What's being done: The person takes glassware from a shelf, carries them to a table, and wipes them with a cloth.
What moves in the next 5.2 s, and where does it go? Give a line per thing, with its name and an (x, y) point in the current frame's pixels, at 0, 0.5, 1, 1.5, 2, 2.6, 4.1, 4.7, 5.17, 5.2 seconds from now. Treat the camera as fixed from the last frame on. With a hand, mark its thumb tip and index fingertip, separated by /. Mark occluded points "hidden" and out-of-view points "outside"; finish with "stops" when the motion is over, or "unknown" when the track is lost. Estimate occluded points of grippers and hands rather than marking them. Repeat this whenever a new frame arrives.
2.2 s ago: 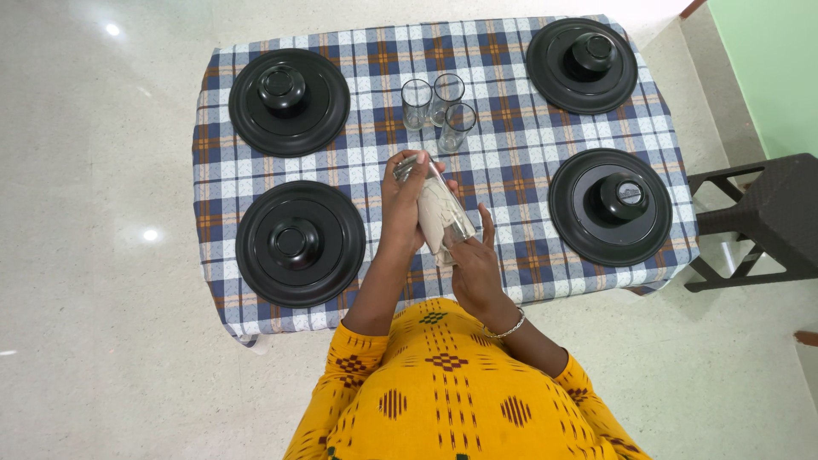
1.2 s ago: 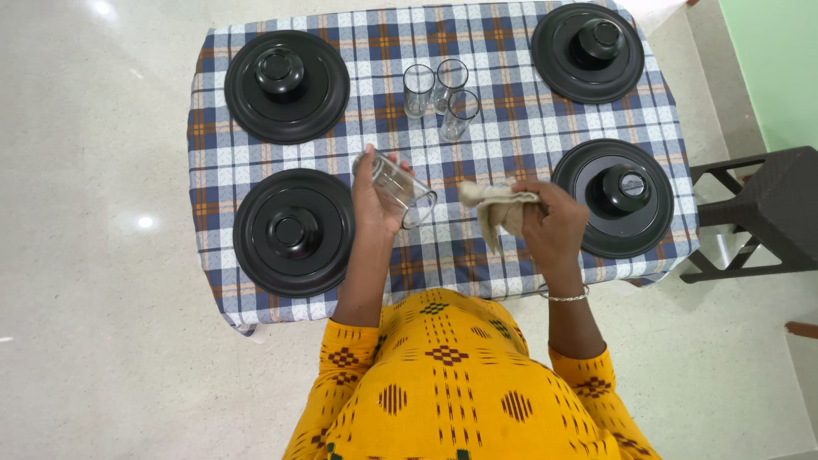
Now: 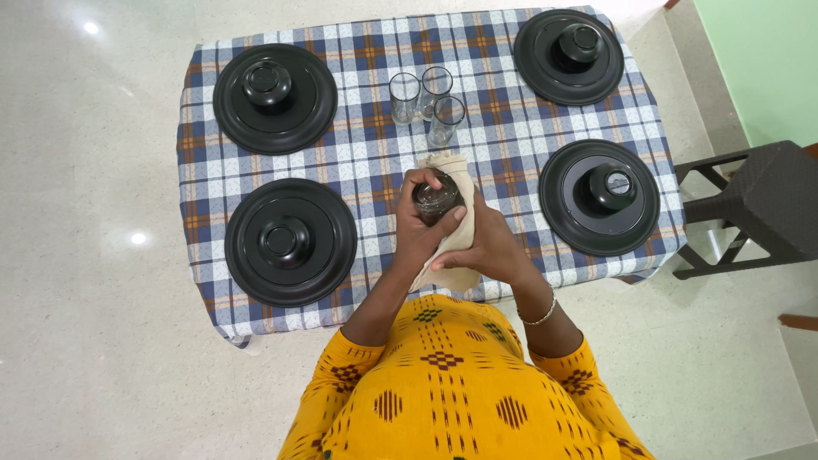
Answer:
clear drinking glass: (437, 207) (451, 242) (384, 204) (442, 259) (465, 288) (434, 333) outside outside outside outside
beige cloth: (454, 236) (458, 286) (444, 252) (429, 227) stops
left hand: (462, 211)/(438, 189) (475, 248)/(473, 197) (344, 181)/(362, 180) (423, 215)/(447, 220) (437, 266)/(456, 262) (408, 317)/(418, 304) outside outside outside outside
right hand: (432, 260)/(453, 180) (460, 286)/(431, 233) (430, 265)/(435, 243) (422, 288)/(424, 229) (456, 325)/(445, 273) (428, 357)/(411, 320) outside outside outside outside

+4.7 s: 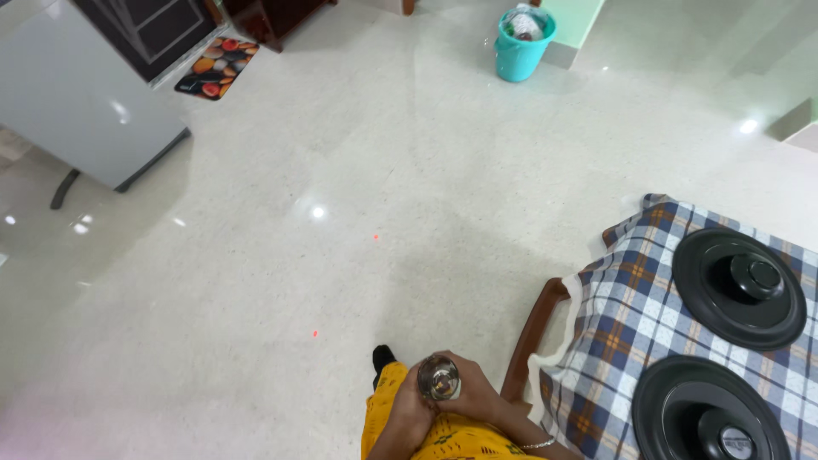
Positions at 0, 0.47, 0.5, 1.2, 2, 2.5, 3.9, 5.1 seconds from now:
clear drinking glass: (438, 379) (402, 248) (405, 242) (557, 135) (679, 68) (775, 86) outside outside
left hand: (422, 366)/(438, 360) (391, 241)/(404, 246) (392, 235)/(405, 240) (538, 134)/(543, 144) (671, 67)/(679, 78) (764, 91)/(764, 104) outside outside
right hand: (430, 404)/(427, 366) (391, 251)/(397, 229) (392, 243)/(400, 222) (544, 129)/(553, 117) (677, 52)/(697, 46) (780, 63)/(800, 68) outside outside

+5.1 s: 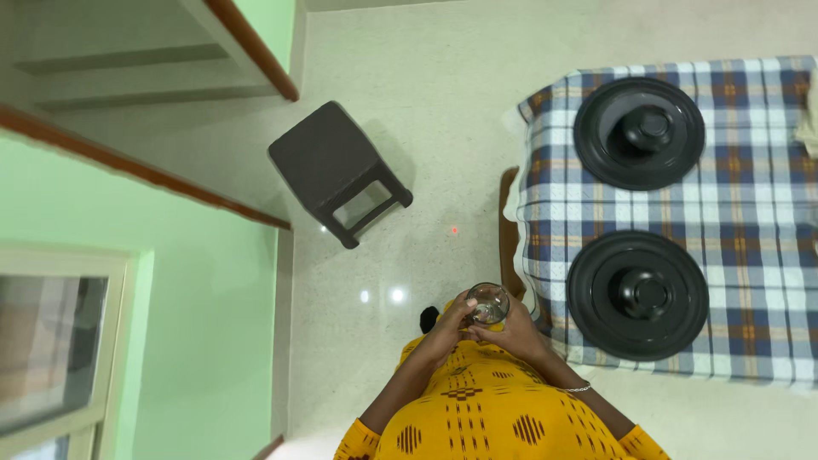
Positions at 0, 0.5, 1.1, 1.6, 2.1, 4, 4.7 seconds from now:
clear drinking glass: (484, 305) (584, 251) (677, 235) (721, 236) (735, 233) (738, 241) (738, 241)
left hand: (472, 302)/(481, 294) (585, 218)/(592, 236) (671, 186)/(675, 233) (739, 218)/(716, 241) (752, 213)/(722, 237) (660, 212)/(650, 235) (544, 377)/(534, 375)
right hand: (472, 329)/(478, 293) (575, 258)/(611, 232) (693, 224)/(737, 233) (729, 215)/(782, 221) (741, 214)/(786, 217) (606, 256)/(624, 258) (554, 327)/(546, 330)

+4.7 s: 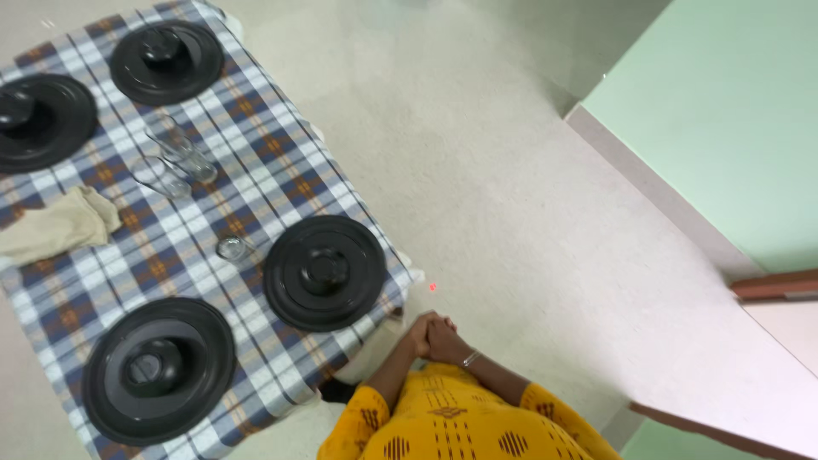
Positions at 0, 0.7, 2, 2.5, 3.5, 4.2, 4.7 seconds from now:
left hand: (447, 312)/(451, 320) (537, 240)/(541, 259) (462, 10)/(473, 24) outside outside outside outside
right hand: (404, 333)/(409, 333) (498, 281)/(505, 260) (456, 51)/(445, 40) outside outside outside outside

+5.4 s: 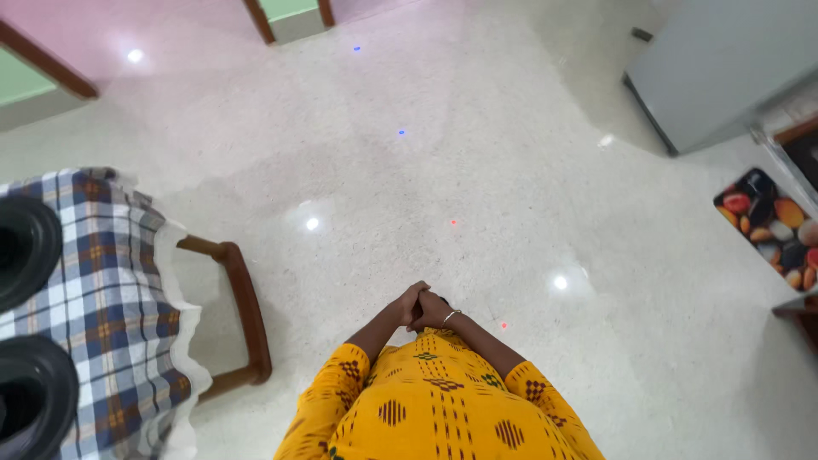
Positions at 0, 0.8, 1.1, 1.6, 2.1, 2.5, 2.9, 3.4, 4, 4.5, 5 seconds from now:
left hand: (434, 278)/(445, 296) (333, 187)/(353, 199) (261, 169)/(287, 180) (177, 101)/(209, 108) (141, 93)/(172, 103) outside/(28, 85) outside outside outside outside outside
right hand: (405, 337)/(409, 305) (337, 240)/(326, 221) (272, 213)/(260, 202) (200, 129)/(187, 131) (151, 100)/(138, 106) (57, 120)/(45, 126) outside outside outside outside outside

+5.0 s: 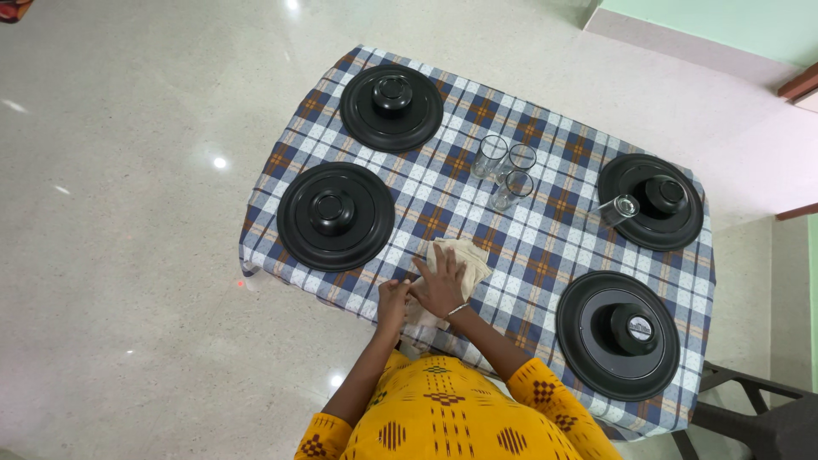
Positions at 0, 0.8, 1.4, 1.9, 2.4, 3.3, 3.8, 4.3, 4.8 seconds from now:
beige cloth: (454, 271) (505, 280) (506, 278) (514, 276) (569, 278) (569, 278) (569, 278) (554, 242) (561, 284)
left hand: (408, 281)/(401, 280) (461, 263)/(456, 255) (464, 268)/(458, 260) (470, 248)/(476, 245) (497, 216)/(507, 194) (441, 249)/(435, 236) (430, 252)/(424, 241) (452, 254)/(448, 240) (461, 283)/(461, 277)
right hand: (415, 285)/(414, 256) (492, 290)/(488, 265) (490, 290)/(486, 267) (489, 265)/(498, 240) (576, 238)/(564, 212) (525, 211)/(552, 201) (489, 197)/(519, 181) (483, 255)/(518, 240) (471, 287)/(486, 264)

